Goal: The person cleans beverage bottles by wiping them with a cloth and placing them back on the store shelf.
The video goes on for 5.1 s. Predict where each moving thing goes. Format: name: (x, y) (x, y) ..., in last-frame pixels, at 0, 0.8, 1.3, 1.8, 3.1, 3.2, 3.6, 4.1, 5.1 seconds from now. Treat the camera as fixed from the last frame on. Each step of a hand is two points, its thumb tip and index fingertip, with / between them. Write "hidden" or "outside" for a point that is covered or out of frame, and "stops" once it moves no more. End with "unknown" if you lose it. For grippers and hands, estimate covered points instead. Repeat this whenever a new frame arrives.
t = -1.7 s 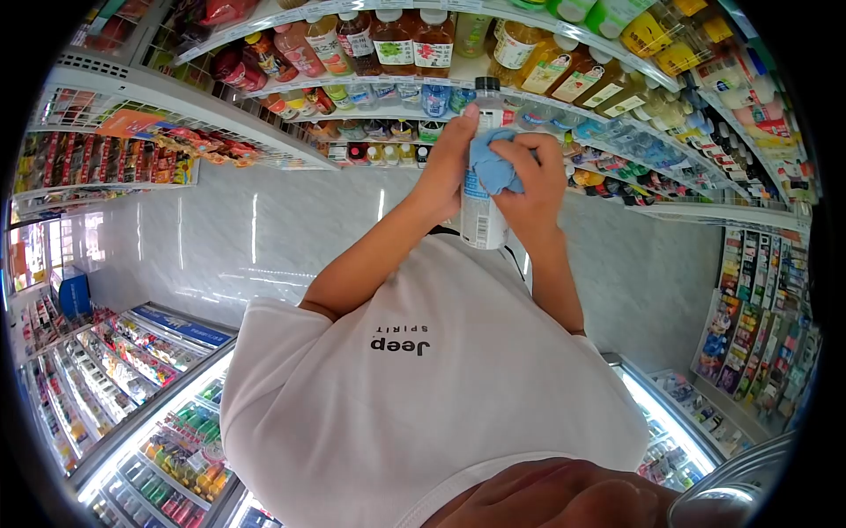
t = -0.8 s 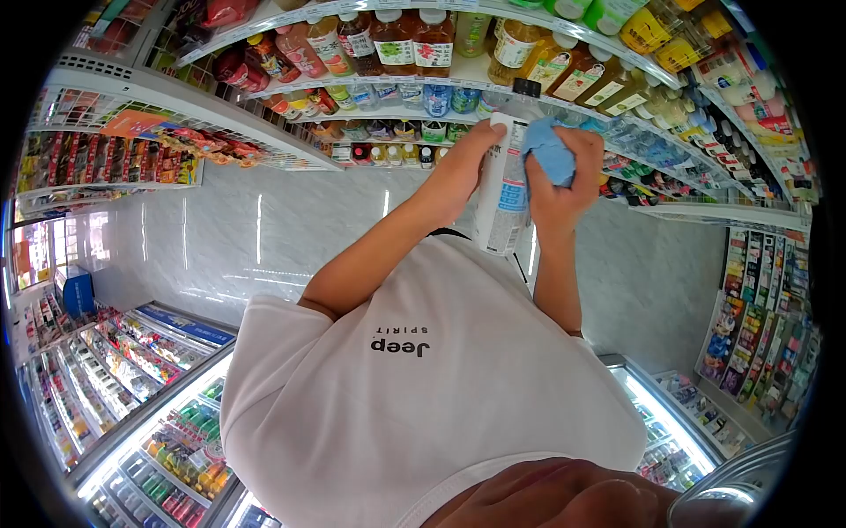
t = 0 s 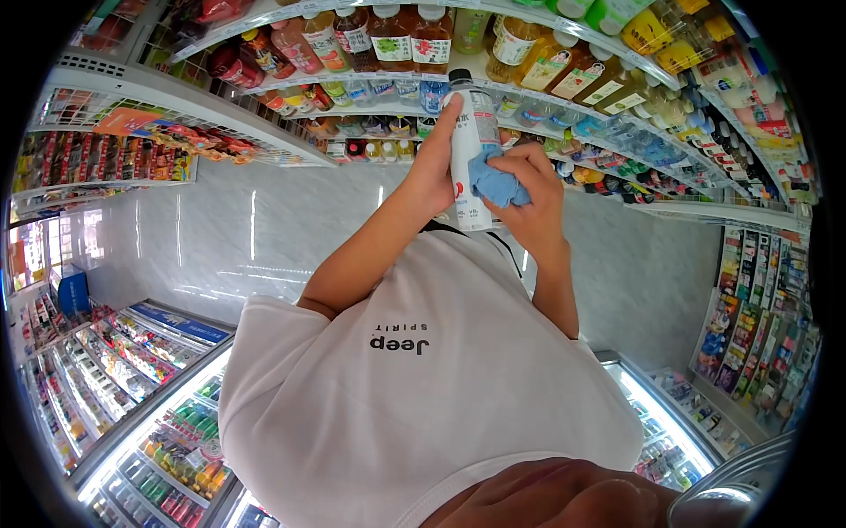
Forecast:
white-labeled bottle with black cap: (473, 154) (465, 136) (475, 156) (497, 217) (466, 138) (469, 139) (497, 135) (490, 120) (477, 45)
blue cleaning cloth: (497, 178) (502, 214) (565, 174) (575, 174) (511, 209) (511, 208) (523, 190) (521, 174) (528, 223)
left hand: (454, 96)/(492, 113) (427, 91)/(461, 99) (505, 188)/(487, 116) (506, 263)/(533, 190) (491, 116)/(485, 99) (494, 116)/(482, 95) (524, 126)/(500, 78) (502, 138)/(492, 84) (497, 56)/(478, 19)
right hand: (489, 195)/(493, 162) (494, 218)/(501, 202) (567, 181)/(585, 155) (559, 177)/(552, 145) (501, 203)/(508, 171) (495, 204)/(510, 167) (484, 195)/(509, 152) (500, 171)/(525, 151) (526, 209)/(538, 201)

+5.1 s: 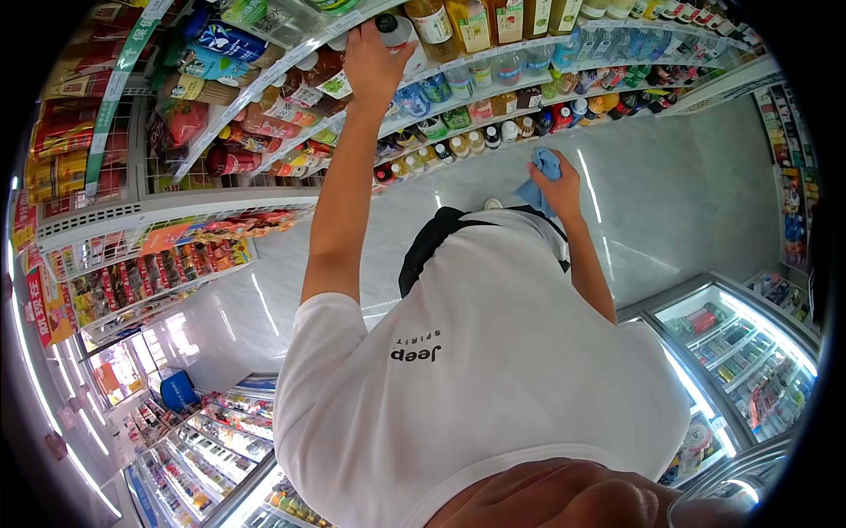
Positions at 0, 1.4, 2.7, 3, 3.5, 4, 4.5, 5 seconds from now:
blue cleaning cloth: (541, 178) (536, 184) (552, 180) (574, 176) (574, 205) (613, 276) (677, 205) (682, 156)
yellow tea bottle with white cap: (432, 25) (432, 25) (435, 31) (416, 64) (474, 252) (561, 310) (625, 236) (635, 194)
left hand: (417, 43)/(378, 24) (402, 52)/(369, 27) (458, 39)/(415, 20) (448, 75)/(400, 52) (440, 245)/(468, 192) (575, 324)/(570, 268) (654, 240)/(629, 189) (661, 184)/(634, 150)
right hand: (531, 165)/(542, 152) (527, 173)/(537, 158) (543, 164)/(547, 151) (572, 161)/(575, 147) (593, 195)/(570, 159) (619, 270)/(615, 255) (687, 200)/(702, 195) (696, 148)/(707, 143)

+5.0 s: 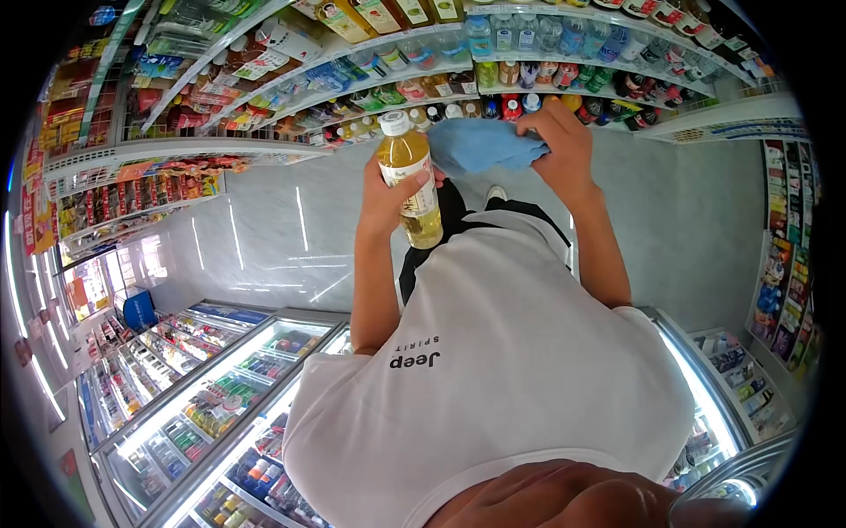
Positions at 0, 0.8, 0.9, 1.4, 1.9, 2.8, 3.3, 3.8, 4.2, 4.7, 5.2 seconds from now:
blue cleaning cloth: (482, 145) (531, 133) (530, 131) (516, 134) (499, 136) (478, 146) (477, 164) (508, 201) (521, 168) (532, 160) (490, 156)
yellow tea bottle with white cap: (410, 181) (415, 199) (415, 209) (424, 186) (439, 173) (405, 190) (419, 202) (433, 211) (441, 204) (446, 183) (431, 179)
left hand: (426, 172)/(421, 137) (409, 224)/(463, 153) (405, 235)/(463, 166) (412, 199)/(471, 138) (441, 163)/(471, 125) (411, 192)/(429, 137) (427, 221)/(454, 150) (438, 242)/(477, 179) (456, 229)/(476, 194) (452, 217)/(492, 166) (424, 177)/(472, 139)
right hand: (522, 138)/(526, 130) (579, 156)/(598, 156) (577, 155)/(596, 155) (545, 96)/(560, 87) (513, 147)/(511, 136) (511, 151)/(503, 136) (506, 150)/(513, 119) (502, 184)/(491, 165) (500, 157)/(517, 146) (493, 124)/(501, 138) (543, 141)/(505, 149)

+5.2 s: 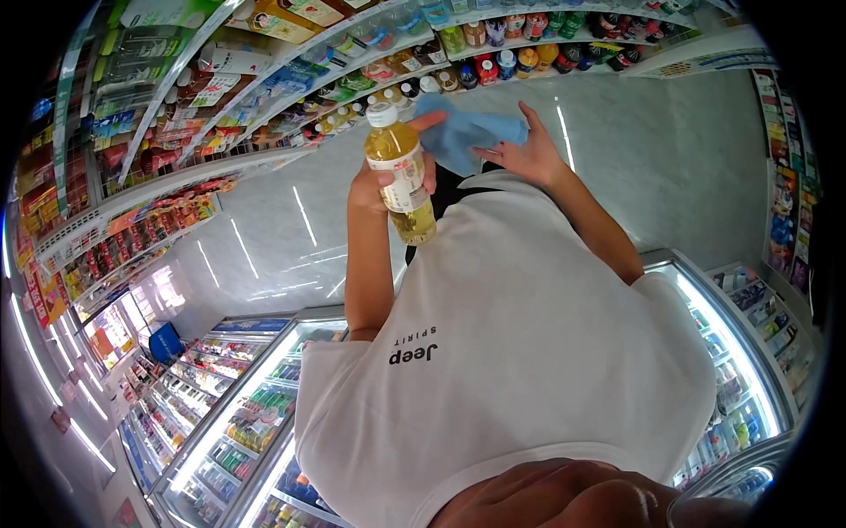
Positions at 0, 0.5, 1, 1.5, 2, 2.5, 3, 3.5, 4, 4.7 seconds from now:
blue cleaning cloth: (464, 132) (447, 121) (435, 118) (448, 121) (470, 122) (456, 122) (467, 120) (468, 133) (456, 122) (443, 149)
yellow tea bottle with white cap: (399, 176) (392, 176) (385, 181) (390, 179) (389, 172) (393, 163) (428, 175) (426, 181) (427, 182) (415, 163)
left hand: (389, 177)/(438, 120) (370, 173)/(423, 115) (356, 182)/(415, 115) (380, 177)/(414, 119) (399, 165)/(402, 113) (409, 149)/(398, 107) (435, 180)/(438, 132) (439, 192)/(434, 134) (444, 189)/(438, 139) (363, 131)/(403, 109)
right hand: (520, 103)/(481, 118) (504, 112)/(486, 113) (499, 117)/(487, 105) (481, 130)/(474, 106) (502, 103)/(496, 75) (483, 116)/(478, 115) (465, 137)/(463, 115) (450, 128)/(450, 114) (439, 114)/(461, 88) (437, 125)/(438, 120)

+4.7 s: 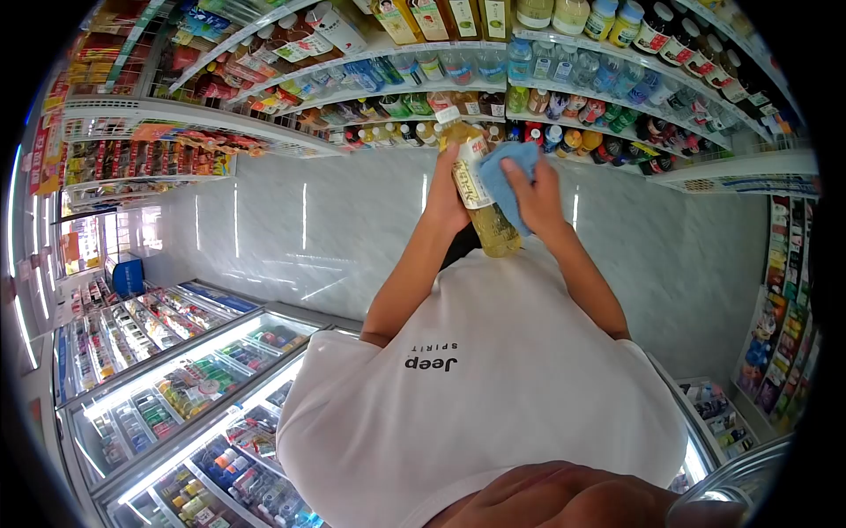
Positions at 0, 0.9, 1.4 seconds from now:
blue cleaning cloth: (509, 178) (513, 136) (493, 220)
yellow tea bottle with white cap: (476, 183) (493, 192) (463, 163)
left hand: (445, 137)/(482, 134) (463, 143)/(502, 147) (432, 126)/(462, 128)
right hand: (514, 156)/(512, 153) (503, 115)/(510, 110) (483, 220)/(507, 209)

